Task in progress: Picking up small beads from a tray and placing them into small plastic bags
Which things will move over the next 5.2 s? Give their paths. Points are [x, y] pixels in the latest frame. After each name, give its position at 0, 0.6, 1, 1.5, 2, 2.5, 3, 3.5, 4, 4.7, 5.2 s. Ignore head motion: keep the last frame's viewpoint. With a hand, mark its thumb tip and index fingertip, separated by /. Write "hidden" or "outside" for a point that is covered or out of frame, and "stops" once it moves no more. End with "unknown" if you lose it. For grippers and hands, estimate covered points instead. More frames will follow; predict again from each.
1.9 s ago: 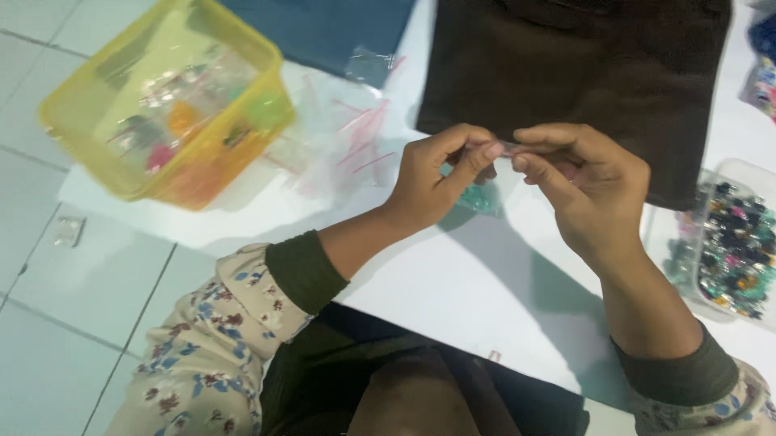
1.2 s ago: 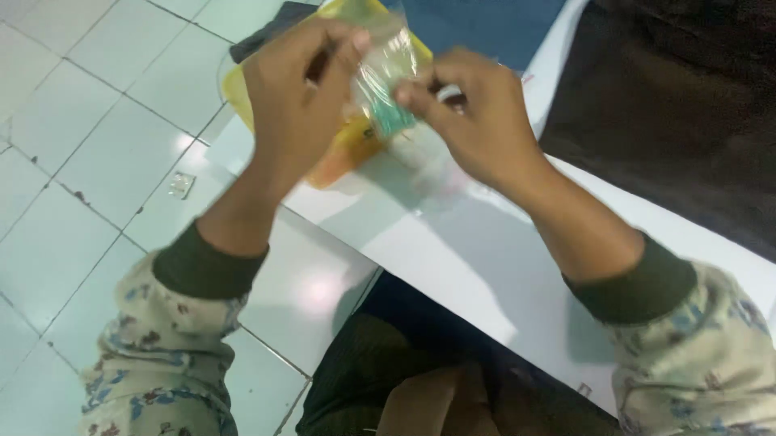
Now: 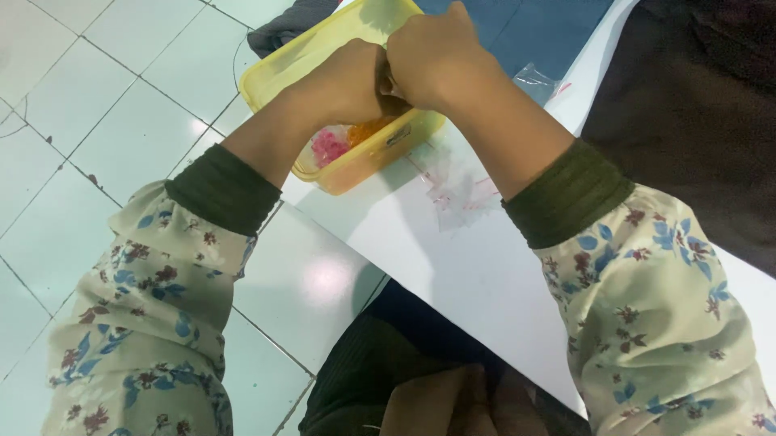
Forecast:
left hand: [406, 103]/[374, 99] [728, 130]/[748, 120] outside outside outside outside outside outside outside outside outside
right hand: [425, 80]/[418, 93] [716, 152]/[716, 145] outside outside outside outside outside outside outside outside outside

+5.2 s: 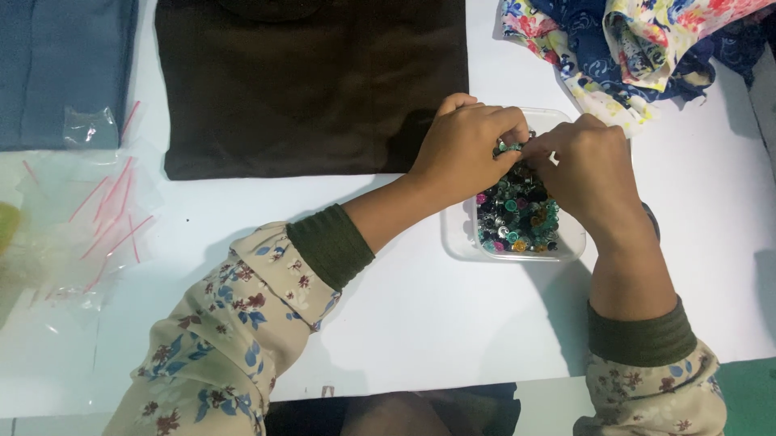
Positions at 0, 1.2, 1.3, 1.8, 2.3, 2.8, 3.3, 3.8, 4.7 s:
teal bead: [509, 148] [484, 152] [453, 163] [324, 205] [325, 194] [321, 190] [330, 193] stops
teal bead: hidden hidden [512, 136] [342, 195] [342, 191] [336, 188] [346, 190] stops
left hand: [512, 152]/[517, 143] [491, 166]/[488, 153] [463, 171]/[459, 158] [325, 211]/[324, 199] [324, 204]/[324, 190] [319, 202]/[324, 179] [448, 195]/[457, 186] [484, 161]/[494, 181] [499, 162]/[504, 161]
right hand: [542, 156]/[519, 153] [525, 137]/[521, 125] [514, 137]/[508, 127] [344, 206]/[340, 199] [343, 195]/[332, 192] [338, 199]/[325, 198] [534, 131]/[528, 117] [538, 151]/[528, 134] [531, 137]/[525, 119]

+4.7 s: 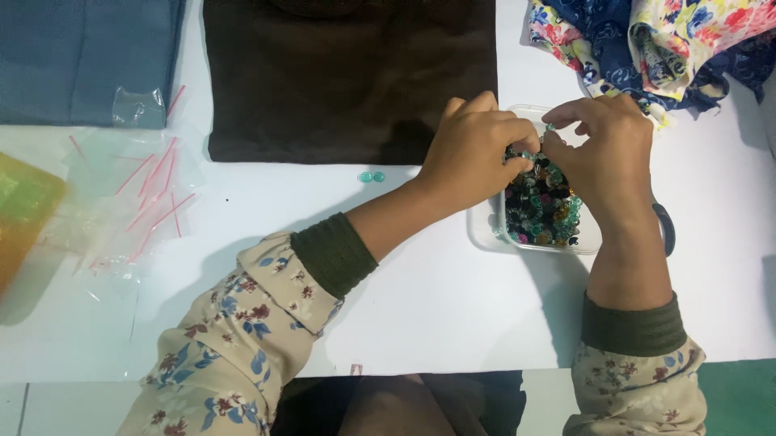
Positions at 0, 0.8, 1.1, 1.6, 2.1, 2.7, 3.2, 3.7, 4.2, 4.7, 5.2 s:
teal bead: hidden hidden hidden [446, 149] [365, 190] stops
left hand: [524, 156]/[530, 155] [510, 163]/[517, 183] [510, 162]/[517, 178] [439, 157]/[433, 146] [366, 201]/[355, 189] [356, 196]/[351, 189] [360, 181]/[358, 170] [506, 176]/[518, 166] [541, 159]/[553, 160] [547, 162]/[553, 159] [556, 142]/[560, 140]
right hand: [554, 135]/[549, 117] [571, 152]/[565, 139] [571, 162]/[562, 146] [492, 137]/[487, 138] [382, 194]/[378, 190] [382, 191]/[376, 190] [410, 173]/[400, 173] [570, 142]/[566, 133] [567, 186]/[565, 161] [563, 181]/[558, 163] [573, 148]/[571, 144]

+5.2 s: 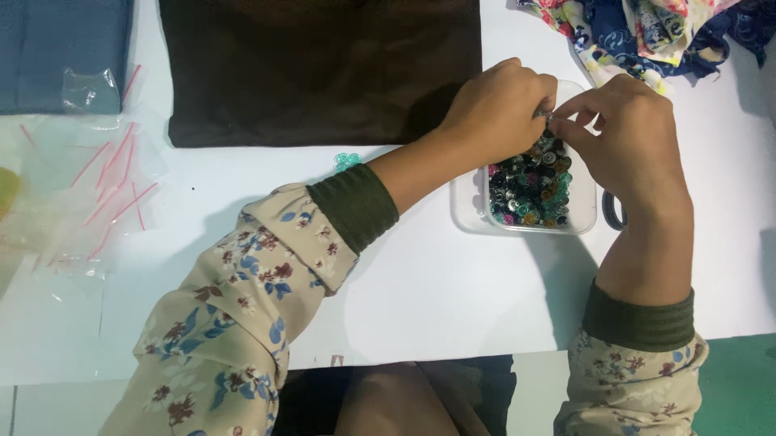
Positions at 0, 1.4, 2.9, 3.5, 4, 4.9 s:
teal bead: hidden hidden hidden hidden [499, 143] [331, 200]
left hand: [540, 115]/[544, 113] [322, 195]/[321, 181] [508, 170]/[518, 178] [502, 165]/[508, 175] [485, 146]/[496, 143] [325, 207]/[328, 196]
right hand: [558, 121]/[556, 117] [354, 184]/[359, 185] [565, 168]/[553, 168] [569, 175]/[558, 174] [562, 131]/[567, 124] [350, 197]/[352, 189]

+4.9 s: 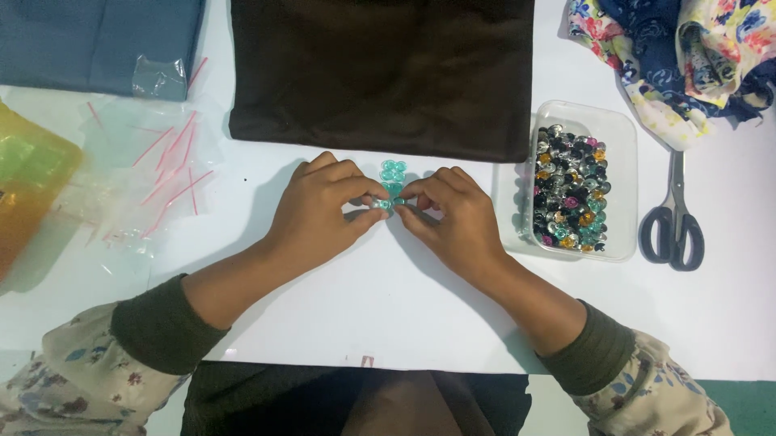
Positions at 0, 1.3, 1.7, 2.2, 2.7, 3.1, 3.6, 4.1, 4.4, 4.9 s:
small clear zip bag with red seal: hidden hidden hidden [135, 178] [122, 173] [254, 180] [302, 157] [294, 177] [296, 180] [307, 171]
left hand: [377, 210]/[381, 200] [126, 195]/[106, 161] [143, 195]/[127, 151] [115, 175]/[117, 166] [115, 168]/[98, 153] [251, 151]/[260, 147] [319, 158]/[291, 156] [311, 158]/[284, 171] [319, 171]/[284, 174] [329, 193]/[337, 175]
right hand: [401, 204]/[405, 196] [243, 248]/[234, 246] [154, 163]/[116, 150] [144, 165]/[133, 156] [148, 154]/[122, 146] [268, 153]/[264, 121] [308, 145]/[303, 129] [292, 180]/[296, 164] [292, 188]/[289, 174] [320, 188]/[306, 152]

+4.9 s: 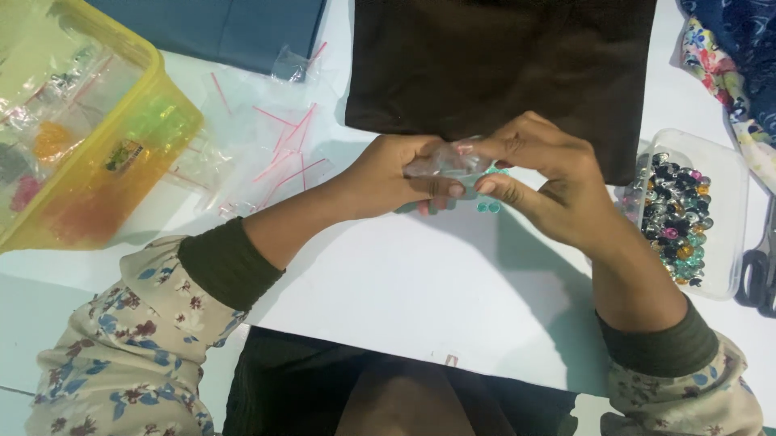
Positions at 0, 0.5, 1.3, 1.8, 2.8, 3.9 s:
small clear zip bag with red seal: [449, 167] [467, 143] [433, 181] [441, 168] stops
teal bead: [489, 170] [489, 170] [489, 170] [489, 170] [483, 150] hidden
left hand: [462, 191]/[463, 174] [453, 168]/[411, 171] [453, 207]/[465, 162] [457, 197]/[455, 150] [465, 196]/[455, 147] [463, 197]/[455, 149]
right hand: [474, 186]/[462, 149] [497, 151]/[494, 118] [473, 180]/[452, 182] [503, 159]/[494, 146] [479, 158]/[487, 139] [503, 162]/[504, 150]

